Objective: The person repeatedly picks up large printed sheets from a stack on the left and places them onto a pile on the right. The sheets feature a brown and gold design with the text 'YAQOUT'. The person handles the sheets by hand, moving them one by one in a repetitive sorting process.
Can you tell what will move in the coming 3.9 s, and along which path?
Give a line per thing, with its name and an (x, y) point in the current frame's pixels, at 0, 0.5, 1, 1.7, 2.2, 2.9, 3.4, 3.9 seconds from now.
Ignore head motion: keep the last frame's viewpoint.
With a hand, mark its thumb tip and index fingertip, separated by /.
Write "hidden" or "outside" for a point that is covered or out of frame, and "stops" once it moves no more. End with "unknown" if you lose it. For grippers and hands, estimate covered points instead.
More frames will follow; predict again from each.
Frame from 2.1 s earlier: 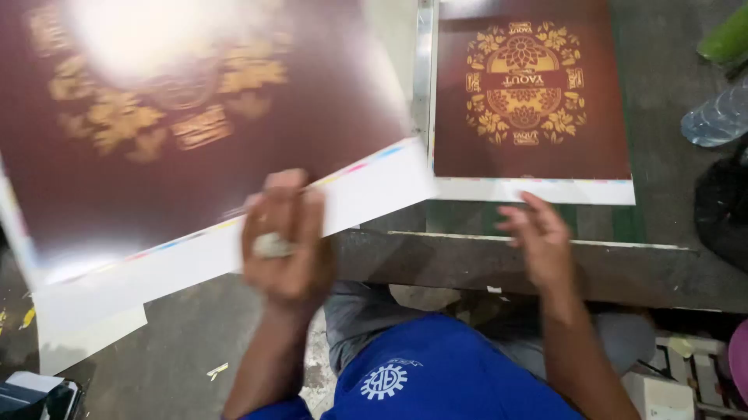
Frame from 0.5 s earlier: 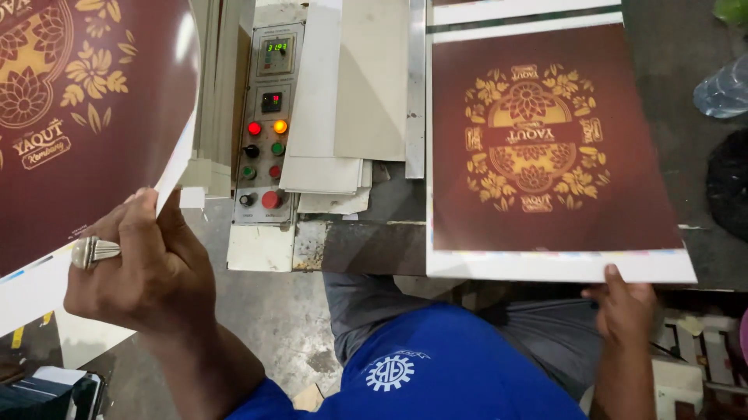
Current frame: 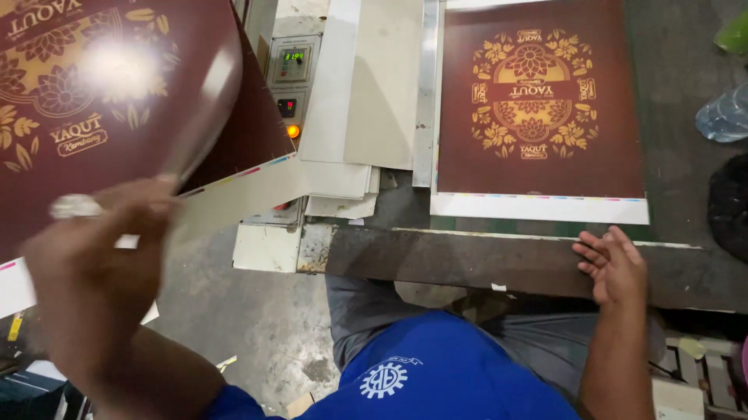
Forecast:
brown and gold printed sheet: (76, 70) (212, 100) (497, 98) (537, 155) (526, 101) outside stops
brown and gold printed sheet: hidden (14, 175) (157, 117) (188, 61) (162, 37) (453, 102) (540, 143) (543, 154)
brown and gold printed sheet: hidden hidden hidden hidden hidden (14, 1) (14, 1) (13, 47)
left hand: (181, 220)/(174, 206) (379, 211)/(382, 195) (268, 259)/(224, 178) (230, 192)/(231, 170) (145, 155)/(153, 149) (450, 251)/(455, 230) (193, 144)/(178, 127) (46, 145)/(16, 130)
right hand: (610, 238)/(609, 227) (455, 225)/(436, 187) (602, 231)/(614, 211) (638, 291)/(650, 276) (622, 234)/(616, 229) (463, 247)/(454, 230) (611, 281)/(629, 269) (635, 286)/(643, 276)

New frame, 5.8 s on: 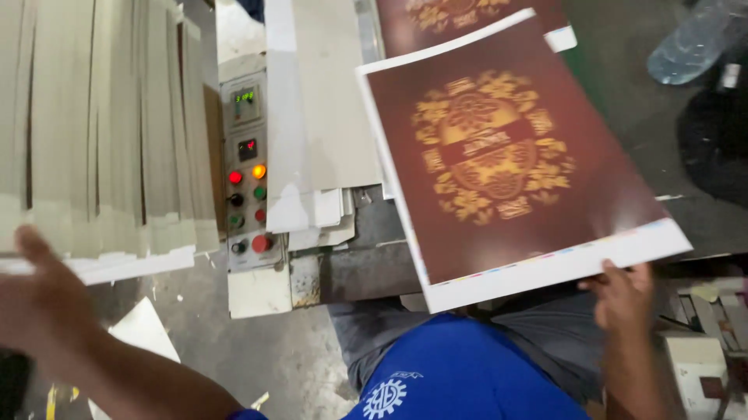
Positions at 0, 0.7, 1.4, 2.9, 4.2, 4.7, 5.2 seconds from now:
brown and gold printed sheet: (493, 149) (479, 127) (397, 62) (397, 62) hidden hidden hidden
brown and gold printed sheet: hidden hidden (241, 142) (495, 117) (453, 11) stops
brown and gold printed sheet: hidden hidden outside outside (360, 152) (481, 152) (474, 140)
left hand: (34, 261)/(9, 276) outside (421, 213)/(409, 232) outside (174, 224)/(147, 205) (27, 241)/outside unknown
right hand: (604, 261)/(612, 247) (583, 229)/(590, 212) (419, 261)/(414, 228) (578, 226)/(585, 214) (506, 233)/(504, 223) (620, 257)/(626, 246) (594, 245)/(599, 231)

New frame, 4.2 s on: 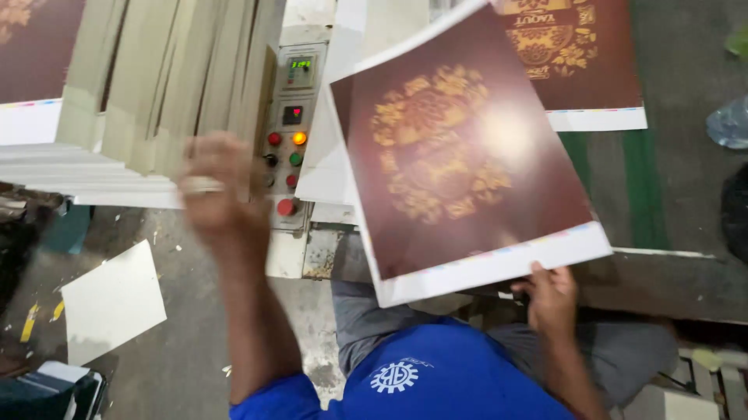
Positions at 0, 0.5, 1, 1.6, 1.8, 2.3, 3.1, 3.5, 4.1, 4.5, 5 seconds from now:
brown and gold printed sheet: (442, 146) (556, 173) (561, 158) (545, 87) (545, 87) (545, 87) (545, 87) hidden hidden hidden hidden
brown and gold printed sheet: (29, 47) (65, 55) (99, 68) (203, 109) (321, 114) (440, 141) (571, 165) (544, 135) (553, 49) stops
brown and gold printed sheet: hidden hidden hidden hidden (57, 40) (57, 40) (107, 67) (123, 76) (305, 74) (423, 133) (541, 156)
brown and gold printed sheet: hidden hidden hidden hidden hidden hidden hidden hidden (53, 46) (53, 46) (43, 62)
left hand: (249, 169)/(234, 143) (107, 149)/(49, 129) unknown
right hand: (535, 264)/(534, 255) (642, 315)/(650, 305) (618, 297)/(625, 286) (549, 239)/(557, 223) (456, 270)/(453, 231) (531, 257)/(530, 248) (646, 312)/(652, 303) (611, 260)/(619, 247) (469, 251)/(473, 220) (517, 249)/(514, 243) (631, 299)/(634, 291)

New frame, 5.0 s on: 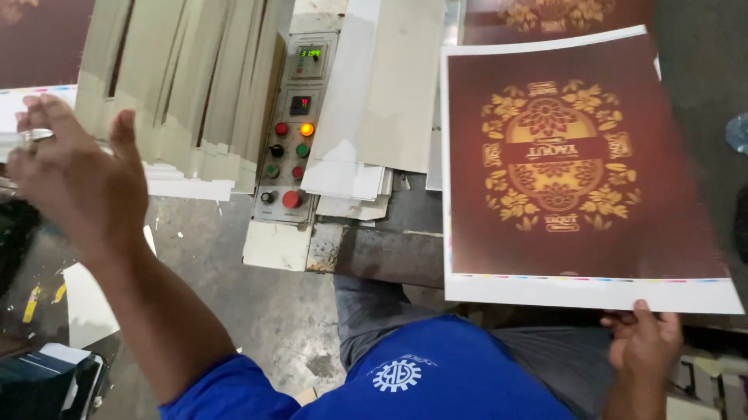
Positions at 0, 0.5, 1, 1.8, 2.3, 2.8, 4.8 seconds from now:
brown and gold printed sheet: (559, 157) (584, 153) (580, 24) (580, 24) (580, 24) (580, 24) hidden
brown and gold printed sheet: (37, 41) (103, 38) (154, 82) (468, 121) (573, 151) (564, 148) (578, 27)
brown and gold printed sheet: hidden hidden hidden (41, 27) (47, 38) hidden (589, 167)
left hand: (127, 122)/(35, 98) (128, 134)/(116, 138) (301, 187)/(297, 189) (331, 150)/(325, 128) (94, 106)/(53, 98) unknown
right hand: (639, 301)/(643, 294) (636, 296)/(642, 285) (607, 249)/(621, 236) (546, 251)/(544, 242) (644, 303)/(646, 292) (628, 293)/(630, 282) (652, 317)/(656, 313)

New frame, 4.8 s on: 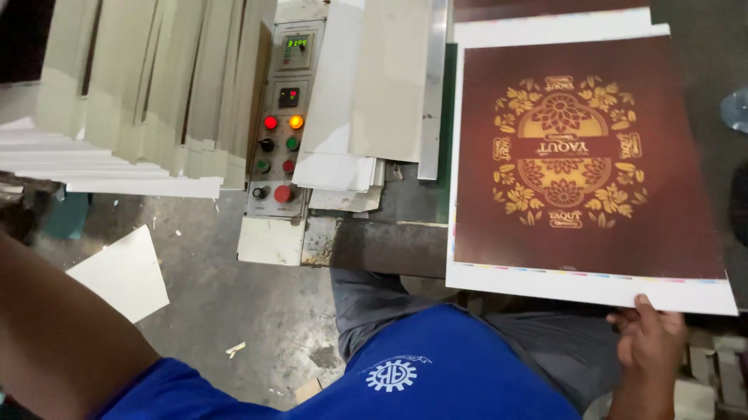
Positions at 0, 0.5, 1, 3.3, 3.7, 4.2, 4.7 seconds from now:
brown and gold printed sheet: (568, 154) (540, 102) (545, 55) hidden hidden hidden hidden
brown and gold printed sheet: hidden (48, 89) (319, 86) (557, 43) stops
brown and gold printed sheet: hidden hidden (4, 43) outside (293, 64) (462, 128) (562, 153)
brown and gold printed sheet: hidden hidden hidden hidden outside outside (8, 61)
right hand: (640, 298)/(642, 293) (611, 220)/(610, 212) (470, 260)/(471, 225) (591, 194)/(599, 182) (427, 248)/(429, 217) (561, 247)/(567, 235) (650, 289)/(660, 277)

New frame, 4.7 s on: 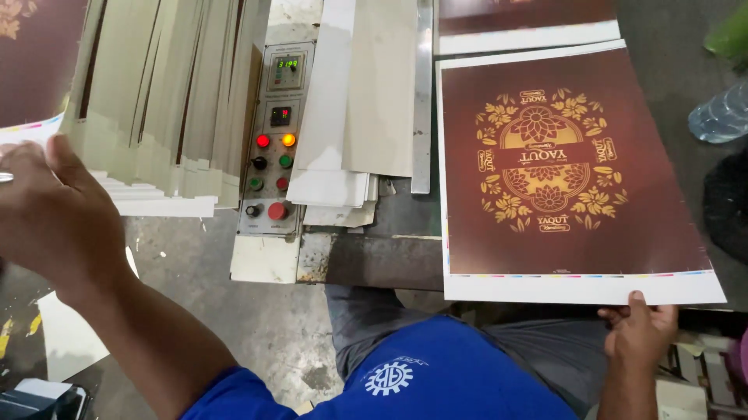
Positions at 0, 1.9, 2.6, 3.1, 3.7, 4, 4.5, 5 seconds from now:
brown and gold printed sheet: (549, 161) (526, 18) (526, 18) hidden hidden hidden hidden hidden
brown and gold printed sheet: (33, 58) (526, 157) (533, 130) (546, 20) (546, 20) (546, 20) (546, 20) hidden
brown and gold printed sheet: hidden (27, 34) (40, 25) (217, 55) (413, 125) (490, 150) (551, 161) (530, 115)
brown and gold printed sheet: hidden hidden hidden hidden (15, 10) (15, 10) (43, 12) (54, 13)
left hand: (62, 165)/(34, 160) (82, 151)/(20, 142) (36, 140)/(52, 158) (362, 198)/(354, 193) (344, 173)/(332, 146) (87, 147)/(32, 120) (33, 118)/(37, 140) (46, 132)/(72, 167)
right hand: (635, 290)/(643, 279) (611, 283)/(617, 273) (591, 246)/(598, 237) (502, 231)/(501, 212) (500, 240)/(497, 235) (575, 270)/(577, 260) (621, 295)/(627, 286) (590, 233)/(594, 225)

